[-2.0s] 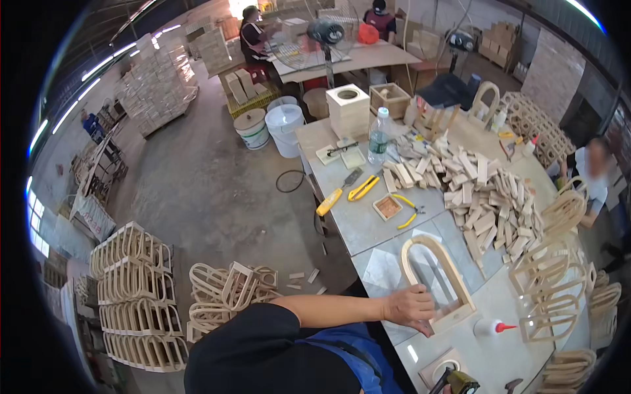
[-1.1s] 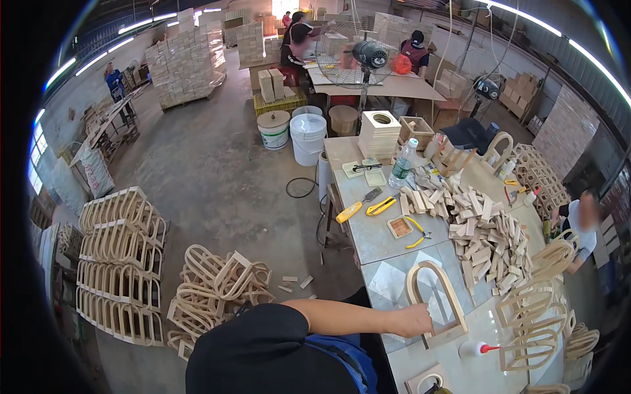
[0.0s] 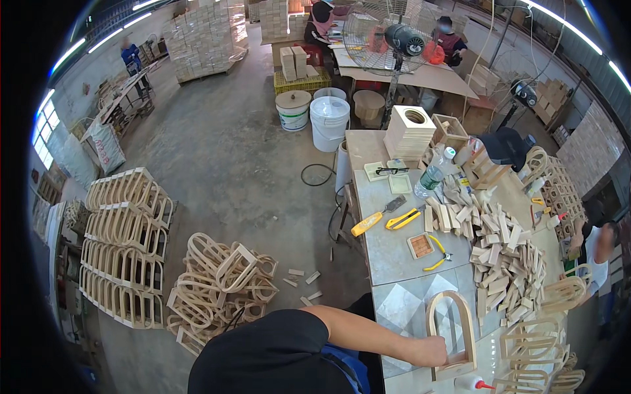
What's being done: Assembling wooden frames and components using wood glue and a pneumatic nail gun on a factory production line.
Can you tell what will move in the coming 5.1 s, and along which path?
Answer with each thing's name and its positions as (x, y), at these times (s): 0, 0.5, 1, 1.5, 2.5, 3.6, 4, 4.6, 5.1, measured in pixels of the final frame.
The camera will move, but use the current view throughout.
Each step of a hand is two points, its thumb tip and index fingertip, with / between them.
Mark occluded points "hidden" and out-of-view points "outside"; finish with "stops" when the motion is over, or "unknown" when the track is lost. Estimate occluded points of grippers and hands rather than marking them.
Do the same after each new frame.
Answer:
arched wooden frame with base plate: (452, 335) (437, 336) (431, 345) (431, 336) (422, 346) (418, 352) (416, 348) (427, 356) (422, 353)
left hand: (435, 359)/(431, 357) (413, 364)/(413, 360) (404, 374)/(410, 368) (412, 380)/(413, 377) (408, 384)/(413, 378) (411, 388)/(417, 383) (407, 383)/(413, 377) (419, 386)/(421, 382) (406, 391)/(411, 386)
right hand: (464, 366)/(457, 374) (432, 306)/(431, 317) (442, 275)/(442, 289) outside outside outside outside outside outside

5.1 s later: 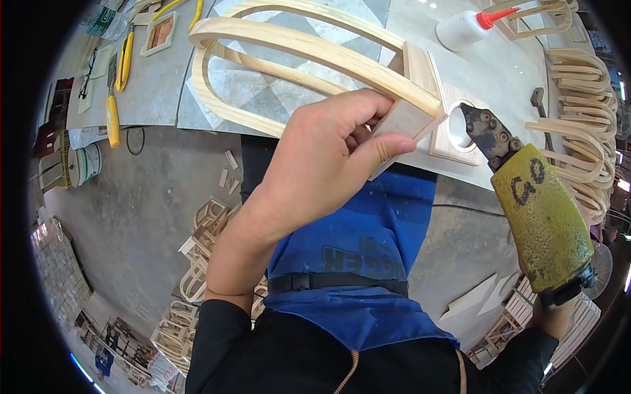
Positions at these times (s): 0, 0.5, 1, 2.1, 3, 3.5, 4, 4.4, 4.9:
arched wooden frame with base plate: (315, 74) (295, 66) (307, 79) (303, 61) (278, 93) (277, 91) (278, 89) (273, 89) (279, 54)
yellow-green pneumatic nail gun: (532, 207) (475, 165) (492, 133) (500, 126) (514, 99) (510, 97) (496, 115) (498, 124) (497, 153)
left hand: (397, 149)/(392, 131) (339, 144)/(328, 127) (378, 86)/(357, 34) (385, 141)/(351, 91) (385, 91)/(313, 56) (383, 93)/(319, 56) (383, 90)/(324, 55) (380, 86)/(313, 48) (351, 117)/(321, 95)
right hand: (546, 266)/(553, 239) (485, 180)/(490, 149) (498, 140)/(501, 129) (498, 140)/(503, 135) (502, 127)/(507, 93) (495, 141)/(497, 96) (490, 131)/(490, 102) (485, 153)/(489, 119) (494, 176)/(498, 157)

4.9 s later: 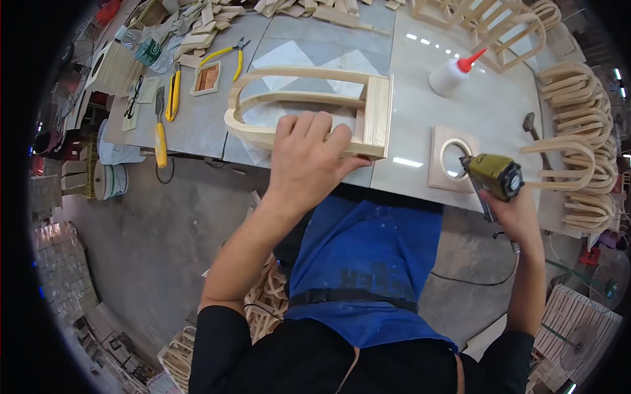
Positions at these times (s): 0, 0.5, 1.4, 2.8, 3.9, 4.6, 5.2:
arched wooden frame with base plate: (311, 110) (309, 151) (305, 166) (198, 310) (190, 280) (205, 244) (193, 248)
yellow-green pneumatic nail gun: (493, 179) (488, 173) (490, 171) (504, 142) stops
left hand: (363, 157)/(340, 141) (343, 196)/(330, 195) (337, 212)/(332, 204) (210, 214)/(228, 251) (190, 248)/(187, 255) (214, 222)/(218, 226) (230, 229)/(242, 235)
right hand: (485, 197)/(489, 181) (482, 191)/(485, 176) (484, 189)/(487, 175) (366, 226)/(352, 220) (360, 225)/(360, 221) (507, 179)/(501, 178) (522, 54)/(530, 59)

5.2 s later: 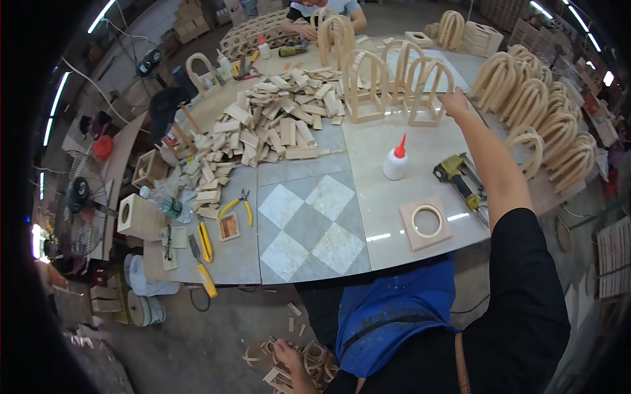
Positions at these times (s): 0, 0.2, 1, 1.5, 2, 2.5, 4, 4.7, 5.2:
arched wooden frame with open base: (429, 93) (430, 91) (284, 209) (333, 212) (343, 227) (342, 235) (346, 237) (353, 237) (342, 236)
white glue bottle with red nozzle: (395, 162) (395, 162) (395, 162) (397, 156) (453, 129) (410, 196) (395, 170) (411, 152) (435, 157)
left hand: (279, 336)/(291, 338) (284, 333)/(298, 336) (298, 245)/(245, 215) (346, 254)/(289, 211) (366, 266)/(311, 210) (369, 274)/(319, 213) (373, 284)/(326, 223) (366, 289)/(318, 228) (357, 284)/(298, 226)
right hand: (445, 94)/(454, 91) (444, 95)/(449, 95) (359, 275)/(359, 284) (405, 143)/(386, 147) (468, 133)/(437, 106) (445, 224)/(406, 141) (426, 169)/(423, 121) (438, 151)/(436, 121) (460, 158)/(459, 128)

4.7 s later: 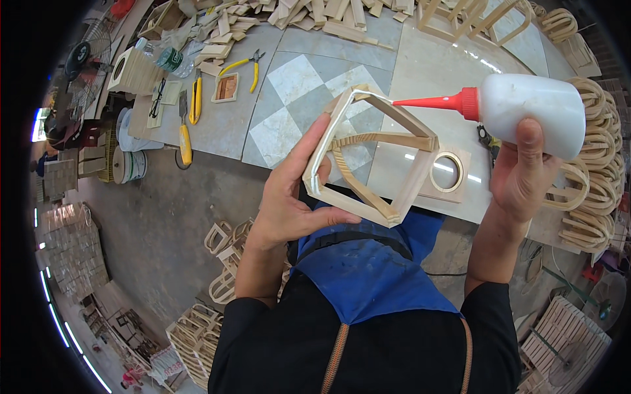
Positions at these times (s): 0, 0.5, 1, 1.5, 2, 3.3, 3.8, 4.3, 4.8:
yellow-green pneumatic nail gun: (489, 143) (489, 143) (489, 143) (489, 143) (489, 143) (489, 143) (489, 143) (489, 143) (501, 153)
arched wooden frame with open base: (367, 156) (354, 147) (349, 141) (350, 138) (355, 141) (370, 170) (339, 154) (325, 142) (324, 141)
white glue bottle with red nozzle: (521, 111) (535, 138) (533, 152) (521, 184) (503, 202) (454, 99) (444, 81) (439, 85) (439, 85)
left hand: (352, 223)/(327, 124) (345, 214)/(303, 111) (341, 207)/(294, 107) (342, 205)/(296, 104) (347, 209)/(305, 105) (359, 237)/(330, 154) (355, 219)/(329, 164) (352, 199)/(344, 142) (351, 181)/(367, 149)
right hand: (529, 127)/(539, 92) (540, 153)/(551, 119) (539, 170)/(550, 133) (528, 210)/(548, 154) (497, 244)/(530, 149) (469, 90)/(443, 90) (446, 82)/(429, 76) (507, 145)/(492, 136) (499, 173)/(511, 160)

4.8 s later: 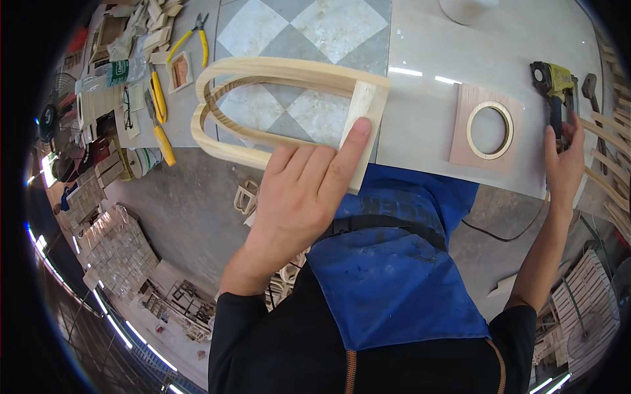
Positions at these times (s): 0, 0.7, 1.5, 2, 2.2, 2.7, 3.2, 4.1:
yellow-green pneumatic nail gun: (557, 103) (561, 177) (445, 203) (436, 221) (440, 219) (443, 219) (453, 217) (501, 220)
arched wooden frame with open base: (291, 120) (294, 128) (293, 126) (294, 127) (294, 126) (292, 126) (294, 124) (286, 141)
left hand: (345, 166)/(359, 121) (343, 170)/(361, 136) (345, 171)/(359, 136) (347, 170)/(361, 137) (346, 172)/(361, 137) (346, 169)/(364, 135) (349, 168)/(366, 134) (330, 199)/(297, 192)
right hand: (555, 131)/(569, 115) (556, 227)/(565, 185) (436, 219)/(440, 171) (438, 227)/(442, 176) (437, 225)/(441, 172) (435, 215)/(442, 177) (448, 220)/(454, 179) (473, 239)/(490, 202)

